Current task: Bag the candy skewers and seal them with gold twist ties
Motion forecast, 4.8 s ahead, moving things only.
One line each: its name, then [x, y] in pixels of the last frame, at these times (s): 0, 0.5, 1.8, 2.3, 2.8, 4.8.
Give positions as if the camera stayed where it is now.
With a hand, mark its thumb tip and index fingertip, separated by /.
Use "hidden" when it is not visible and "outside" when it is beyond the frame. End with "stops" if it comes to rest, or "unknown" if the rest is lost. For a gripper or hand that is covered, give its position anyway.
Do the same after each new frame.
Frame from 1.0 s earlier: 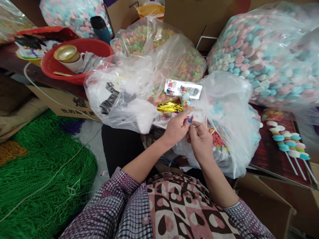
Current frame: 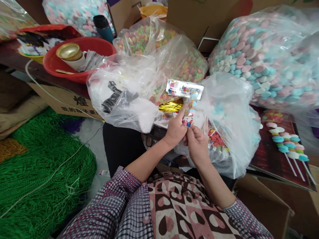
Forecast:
candy skewer in clear printed wrapper: [190, 112] [194, 109] [190, 110] [208, 118] [199, 110] [175, 102]
left hand: [184, 120]/[190, 106] [184, 121]/[187, 122] [197, 118]/[199, 128] [205, 132]/[204, 135] [189, 120]/[187, 126] [176, 104]/[177, 113]
right hand: [187, 127]/[181, 127] [189, 127]/[184, 128] [188, 132]/[189, 140] [204, 117]/[200, 114] [191, 112]/[192, 111] [180, 114]/[178, 117]

